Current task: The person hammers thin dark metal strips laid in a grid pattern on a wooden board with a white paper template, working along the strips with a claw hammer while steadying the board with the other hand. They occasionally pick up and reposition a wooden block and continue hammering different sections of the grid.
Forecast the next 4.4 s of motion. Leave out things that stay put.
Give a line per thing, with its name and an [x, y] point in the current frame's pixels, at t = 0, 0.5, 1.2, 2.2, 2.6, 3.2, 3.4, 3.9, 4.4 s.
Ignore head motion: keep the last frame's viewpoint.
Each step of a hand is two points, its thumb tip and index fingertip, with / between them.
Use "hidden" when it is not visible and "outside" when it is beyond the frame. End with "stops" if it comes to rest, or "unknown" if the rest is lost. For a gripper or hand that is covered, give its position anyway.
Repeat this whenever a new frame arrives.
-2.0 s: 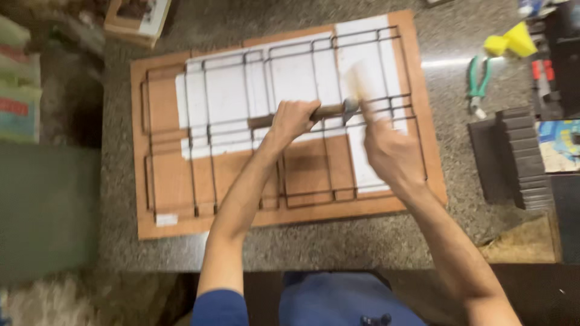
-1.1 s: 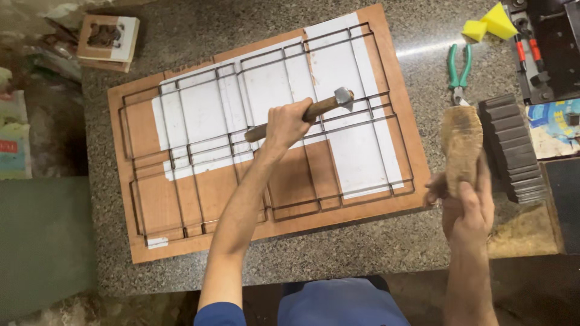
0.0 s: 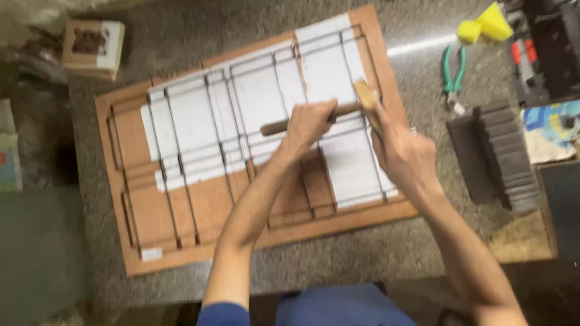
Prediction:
hammer with wooden handle: [324, 115] [324, 115] [299, 27] [308, 35] [312, 38] [261, 44] [263, 45] [267, 45] [270, 45]
worn wooden striking block: [372, 113] [432, 139] [429, 111] outside [378, 4] outside outside outside [298, 2]
left hand: [331, 114]/[332, 111] [327, 113]/[328, 108] [306, 32]/[302, 21] [314, 40]/[316, 28] [313, 41]/[317, 28] [267, 47]/[267, 34] [268, 50]/[268, 37] [270, 52]/[272, 35] [272, 51]/[273, 33]
right hand: [380, 132]/[387, 103] [422, 163]/[445, 136] [430, 131]/[446, 102] [371, 2]/outside [390, 27]/outside [401, 30]/outside [397, 21]/outside [317, 11]/outside [323, 32]/outside

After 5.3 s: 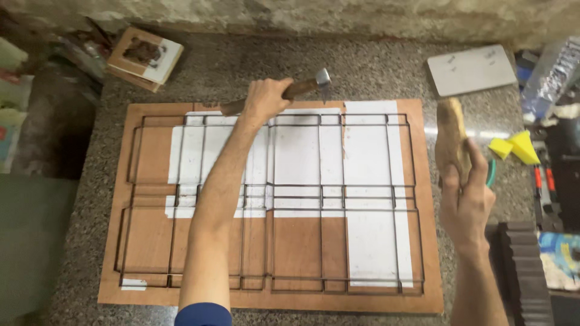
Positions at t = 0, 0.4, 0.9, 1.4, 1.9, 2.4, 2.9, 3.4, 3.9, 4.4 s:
hammer with wooden handle: [284, 94] [285, 103] [289, 107] [288, 102] [229, 95] [227, 104] [234, 104] [238, 104] [184, 93] [189, 100]
worn wooden striking block: [451, 145] [430, 139] [337, 95] [413, 109] [406, 179] [331, 168] [272, 67] [263, 96] [264, 101] [203, 73]
left hand: [291, 99]/[291, 89] [290, 108]/[291, 100] [292, 111]/[304, 92] [291, 106]/[296, 93] [238, 100]/[237, 88] [232, 107]/[233, 99] [237, 109]/[243, 99] [240, 112]/[246, 101] [190, 99]/[194, 85] [192, 107]/[198, 93]
right hand: [452, 166]/[470, 140] [435, 161]/[450, 131] [346, 105]/[349, 75] [409, 140]/[425, 112] [411, 202]/[429, 172] [334, 190]/[348, 161] [266, 121]/[287, 81] [275, 124]/[270, 93] [270, 122]/[277, 92] [216, 105]/[217, 69]

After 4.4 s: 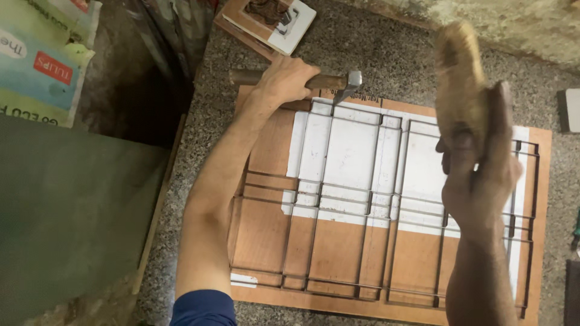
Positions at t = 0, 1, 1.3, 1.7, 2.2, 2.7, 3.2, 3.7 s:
hammer with wooden handle: [304, 81] [303, 85] [305, 85] [306, 84] [277, 72] stops
worn wooden striking block: [460, 91] [356, 97] [374, 93] [369, 102] [426, 107] [432, 72] [415, 65] [346, 104]
left hand: [305, 90]/[315, 75] [304, 94]/[311, 86] [303, 95]/[310, 87] [308, 89]/[315, 82] [281, 79]/[290, 63] [282, 85]/[291, 70] [281, 85]/[288, 76] [279, 87]/[290, 71]
right hand: [471, 134]/[494, 94] [375, 122]/[385, 96] [387, 126]/[404, 93] [373, 130]/[391, 99] [431, 137]/[453, 107] [435, 128]/[464, 92] [361, 112]/[381, 79] [357, 129]/[370, 93]

